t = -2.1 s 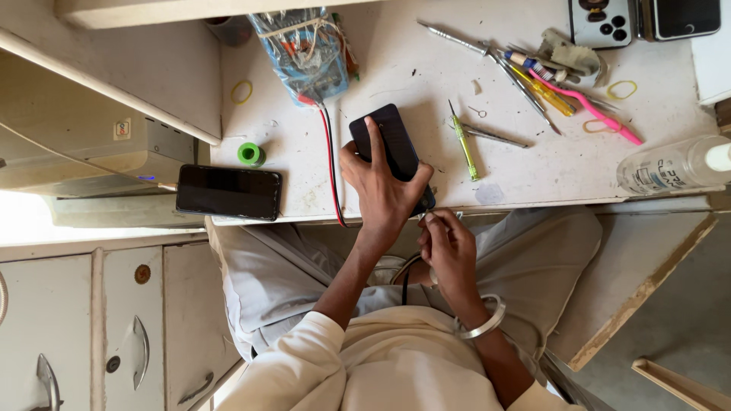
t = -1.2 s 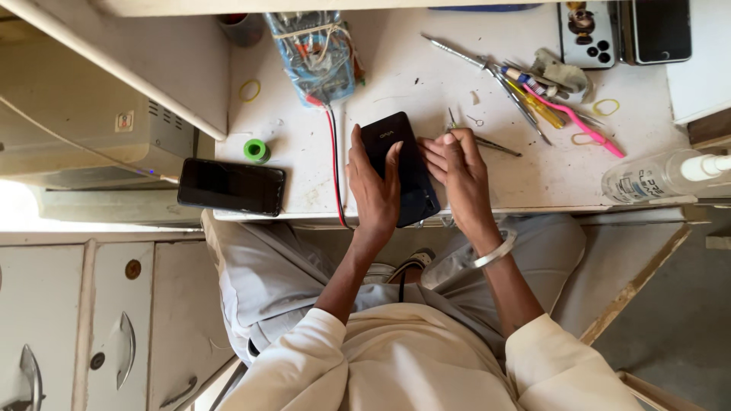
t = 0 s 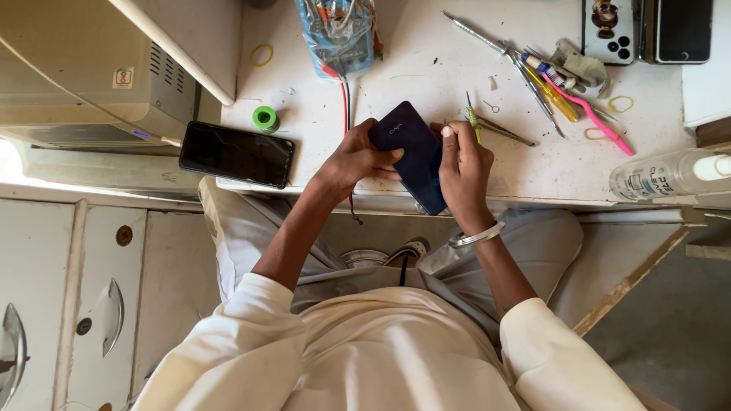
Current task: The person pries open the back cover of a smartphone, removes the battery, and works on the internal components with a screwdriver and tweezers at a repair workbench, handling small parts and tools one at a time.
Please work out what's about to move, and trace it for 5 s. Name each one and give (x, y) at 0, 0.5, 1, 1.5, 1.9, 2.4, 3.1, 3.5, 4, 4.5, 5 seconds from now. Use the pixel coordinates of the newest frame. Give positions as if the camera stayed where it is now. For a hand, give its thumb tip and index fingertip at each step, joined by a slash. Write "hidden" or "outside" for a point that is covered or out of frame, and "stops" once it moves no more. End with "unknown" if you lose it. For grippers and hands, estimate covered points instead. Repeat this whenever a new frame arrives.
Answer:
dark blue smartphone body: (412, 158) (415, 157) (417, 160) (418, 158) (414, 139) (410, 138) stops
dark blue phone back cover: (412, 158) (415, 157) (417, 160) (418, 158) (414, 139) stops
left hand: (403, 151)/(395, 137) (406, 155)/(403, 137) (414, 169)/(417, 158) (413, 165)/(417, 155) (409, 148)/(407, 142) (400, 145)/(400, 145) (400, 147)/(399, 144) (399, 146)/(398, 150) (400, 147)/(402, 149) (399, 147)/(398, 144) (416, 160)/(413, 161)
right hand: (446, 127)/(442, 129) (449, 125)/(444, 131) (453, 121)/(448, 131) (453, 120)/(447, 128) (482, 156)/(481, 139) (436, 181)/(431, 184) (428, 180)/(422, 190) (425, 173)/(417, 180) (430, 175)/(423, 182) (435, 177)/(425, 184) (431, 183)/(423, 187)

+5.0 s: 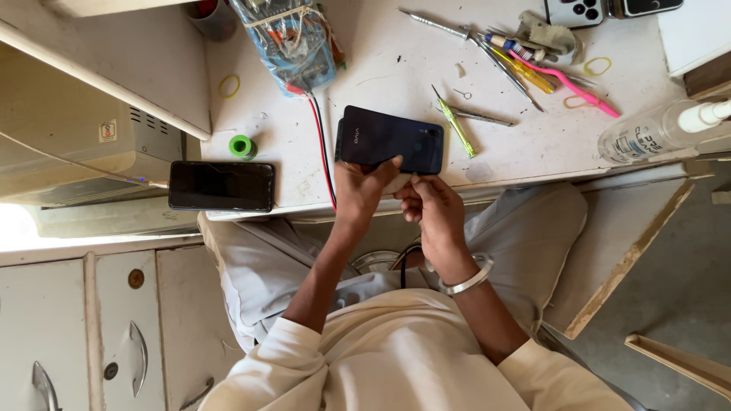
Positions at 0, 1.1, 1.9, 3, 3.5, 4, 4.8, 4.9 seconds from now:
dark blue phone back cover: (392, 140) (386, 141) (394, 142) (402, 146) (398, 145) (411, 134) (510, 120) (510, 121)
small metal pry blade: (413, 176) (419, 180) hidden (512, 127) (492, 137) (492, 137) hidden hidden
left hand: (398, 159)/(395, 161) (388, 156)/(391, 154) (403, 178)/(402, 164) (406, 175)/(407, 172) (406, 174)/(404, 171) (410, 170)/(409, 167) stops
right hand: (418, 179)/(410, 185) (417, 185)/(408, 195) (438, 183)/(437, 160) (504, 141)/(508, 123) (423, 178)/(425, 142) (439, 163)/(437, 139) (472, 153)/(468, 146) (472, 155)/(467, 148)

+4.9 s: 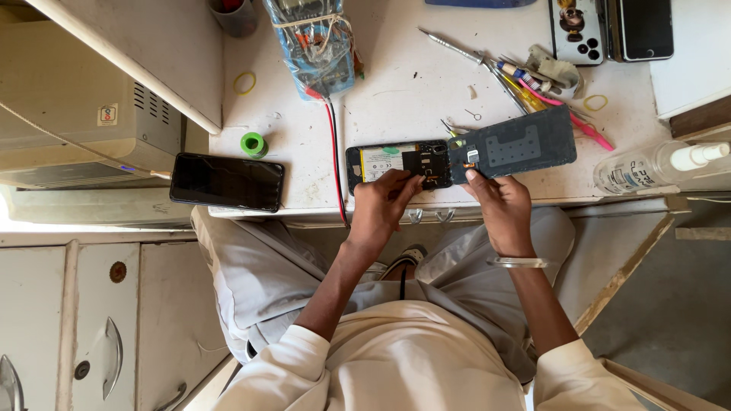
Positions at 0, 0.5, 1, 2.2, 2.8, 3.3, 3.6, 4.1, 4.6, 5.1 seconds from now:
dark blue phone back cover: (512, 146) (510, 145) (504, 142) (504, 140) (499, 141) (479, 140) (483, 136) (473, 147) (477, 126) (476, 123)
left hand: (419, 183)/(414, 176) (413, 178)/(415, 177) (409, 179)/(408, 160) (428, 160)/(428, 150) (421, 195)/(426, 189) (417, 200)/(427, 178) (419, 199)/(429, 177) (421, 201)/(430, 179) stops
right hand: (474, 175)/(469, 168) (464, 183)/(465, 172) (457, 180)/(462, 173) (460, 177)/(464, 175) (456, 181)/(462, 172) (455, 179)/(459, 164) (458, 177)/(461, 162) (476, 168)/(474, 156) (474, 160)/(473, 155) (474, 157)/(471, 152)

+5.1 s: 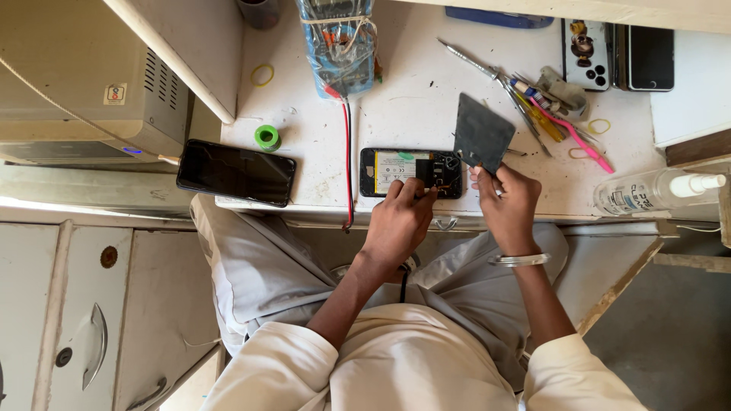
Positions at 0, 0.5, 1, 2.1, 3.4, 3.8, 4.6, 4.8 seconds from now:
dark blue smartphone body: (411, 174) (411, 173) (410, 175) (410, 175) (418, 149) stops
dark blue phone back cover: (482, 135) (472, 140) (414, 175) (401, 220) (398, 194) stops
left hand: (427, 208)/(435, 189) (426, 208)/(434, 192) (379, 185)/(389, 188) (362, 248)/(374, 207) (405, 209)/(394, 171) (400, 194)/(401, 172) (322, 266)/(327, 245) (290, 279)/(291, 260)
right hand: (477, 169)/(475, 163) (480, 165)/(480, 160) (472, 208)/(470, 175) (447, 241)/(449, 221) (443, 233)/(441, 195) (486, 209)/(491, 184) (520, 170)/(520, 156) (519, 171)/(520, 156)

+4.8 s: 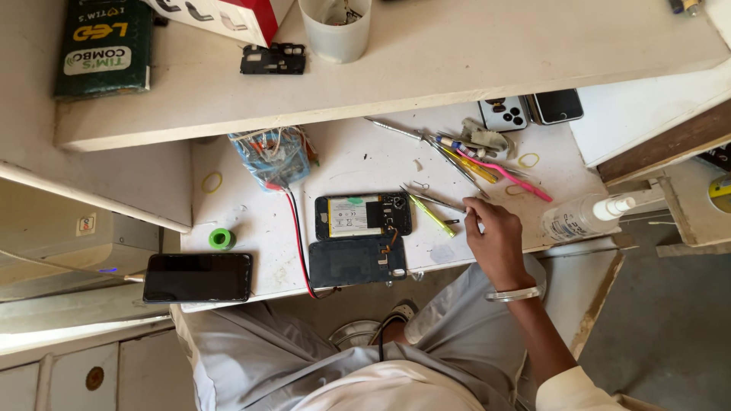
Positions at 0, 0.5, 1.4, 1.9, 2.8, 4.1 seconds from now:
long metal spudger: (458, 168) (458, 168) (456, 159) (455, 178) (442, 191) (441, 191)
left hand: (273, 364)/(272, 343) outside/(235, 394) (254, 394)/(250, 383) (366, 258)/(361, 235) (374, 260)/(373, 231) (379, 262)/(376, 235)
right hand: (470, 212)/(467, 198) (473, 211)/(470, 197) (477, 184)/(485, 181) (457, 223)/(453, 220) (417, 214)/(415, 207) (427, 211)/(422, 207)

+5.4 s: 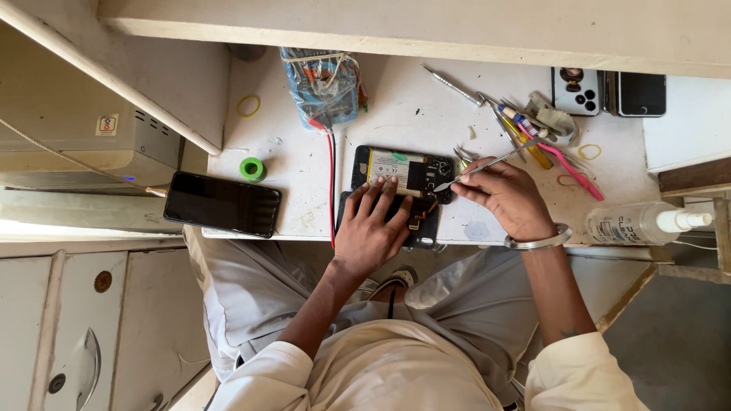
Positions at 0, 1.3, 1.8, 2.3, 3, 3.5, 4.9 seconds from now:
dark blue smartphone body: (403, 175) (403, 175) (403, 175) (403, 175) (403, 175) (403, 175) (397, 195)
dark blue phone back cover: (389, 220) (388, 219) (389, 218) (385, 218) (407, 135) (411, 127) (411, 127)
long metal spudger: (489, 164) (459, 180) (454, 214) (472, 232) (452, 249) (481, 224) (466, 188)
left hand: (405, 225)/(407, 197) (406, 223)/(408, 195) (411, 227)/(407, 193) (394, 238)/(413, 202) (434, 152)/(428, 121) (421, 192)/(421, 160) (390, 221)/(402, 215)
right hand: (474, 175)/(469, 173) (451, 208)/(449, 208) (438, 235)/(448, 225) (461, 245)/(459, 247) (445, 257)/(440, 258) (471, 239)/(479, 229) (473, 210)/(480, 195)

